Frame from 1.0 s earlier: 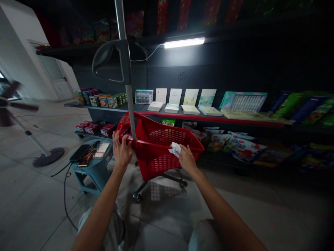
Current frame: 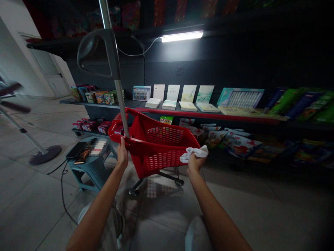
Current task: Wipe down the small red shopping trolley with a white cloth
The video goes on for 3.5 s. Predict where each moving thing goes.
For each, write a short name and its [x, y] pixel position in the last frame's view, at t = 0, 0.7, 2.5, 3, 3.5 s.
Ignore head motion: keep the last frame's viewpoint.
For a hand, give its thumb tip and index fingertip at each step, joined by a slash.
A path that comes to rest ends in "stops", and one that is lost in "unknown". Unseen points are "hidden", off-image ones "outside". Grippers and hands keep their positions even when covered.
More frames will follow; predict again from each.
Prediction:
small red shopping trolley: [157, 146] [158, 145] [161, 140] stops
white cloth: [194, 154] [136, 159] [152, 146] [146, 165] [155, 162]
left hand: [122, 138]/[128, 136] [130, 141]/[134, 142] [135, 140]/[138, 140] [134, 138]/[136, 137] [129, 137]/[133, 137]
right hand: [191, 152]/[194, 150] [136, 165]/[131, 158] [149, 155]/[148, 147] [151, 168]/[145, 165] [159, 164]/[153, 160]

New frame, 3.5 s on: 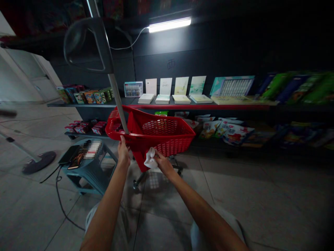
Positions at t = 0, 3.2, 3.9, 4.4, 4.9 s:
white cloth: [151, 159] hidden [143, 172] [154, 159] [153, 139]
left hand: [121, 136]/[126, 136] [142, 153]/[139, 151] [143, 153]/[140, 151] [143, 153]/[139, 150] [142, 154]/[139, 153]

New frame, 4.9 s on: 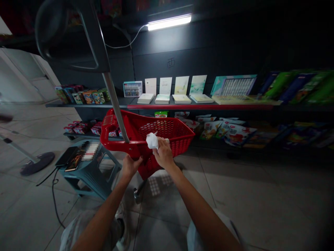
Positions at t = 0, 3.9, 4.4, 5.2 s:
white cloth: [152, 141] [159, 163] [151, 160] [142, 160]
left hand: [141, 156]/[139, 155] [142, 156]/[134, 146] unknown
right hand: [154, 147]/[153, 139] [165, 166]/[161, 165] [160, 165]/[155, 163] [148, 168]/[146, 167]

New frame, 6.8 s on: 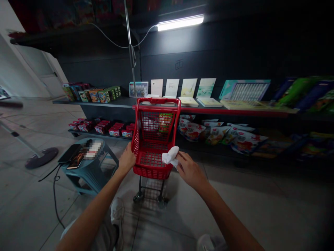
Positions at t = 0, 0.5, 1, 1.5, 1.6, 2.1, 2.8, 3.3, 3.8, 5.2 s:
small red shopping trolley: [155, 142] [155, 141] [159, 141] [161, 140] [161, 140] [161, 140] [161, 141] [163, 143] [163, 143] [160, 142]
white cloth: [171, 156] [161, 158] [149, 160] [155, 162] [156, 162] [155, 161] [169, 164] [164, 163] hidden hidden
left hand: [133, 153]/[131, 142] [146, 158]/[149, 157] [151, 163]/[152, 158] [151, 161]/[149, 162] [151, 160]/[149, 162] [149, 160]/[148, 162] [149, 159]/[147, 163] [151, 165]/[154, 155] [151, 173]/[153, 152] [160, 167]/[154, 170]
right hand: [178, 164]/[171, 156] [168, 163]/[163, 159] [153, 165]/[148, 158] [152, 172]/[154, 161] [154, 171]/[155, 163] [162, 170]/[153, 154] [176, 173]/[166, 167] [167, 166]/[163, 162] [150, 165]/[147, 165] unknown

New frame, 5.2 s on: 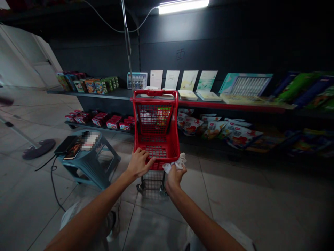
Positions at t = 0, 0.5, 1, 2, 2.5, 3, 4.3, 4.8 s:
small red shopping trolley: [156, 134] [157, 134] [157, 133] [155, 136] [150, 139] [155, 140] [164, 144] [171, 145]
white cloth: hidden hidden hidden [169, 159] [154, 162] [150, 160] [185, 137] [146, 161]
left hand: [155, 158]/[149, 161] [161, 164]/[154, 163] [154, 158]/[150, 161] [143, 158]/[140, 165] [128, 158]/[123, 165] [123, 155]/[124, 158] [136, 164]/[130, 169] [138, 162]/[133, 164]

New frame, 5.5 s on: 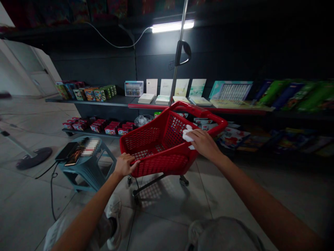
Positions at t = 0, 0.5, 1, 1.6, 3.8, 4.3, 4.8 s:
small red shopping trolley: [166, 144] [172, 143] [174, 141] [169, 139] stops
white cloth: [188, 136] [211, 138] [168, 155] [151, 162] [149, 167] [144, 174] [157, 166]
left hand: [139, 161]/[133, 166] [144, 160]/[141, 165] [150, 153]/[146, 161] [150, 153]/[146, 160] [148, 155]/[143, 161] [152, 154]/[147, 159] [152, 154]/[147, 159]
right hand: [191, 141]/[184, 136] [201, 148]/[208, 141] [164, 160]/[166, 155] [148, 170]/[147, 164] [143, 168]/[143, 165] [142, 176]/[143, 172] [161, 159]/[161, 157]

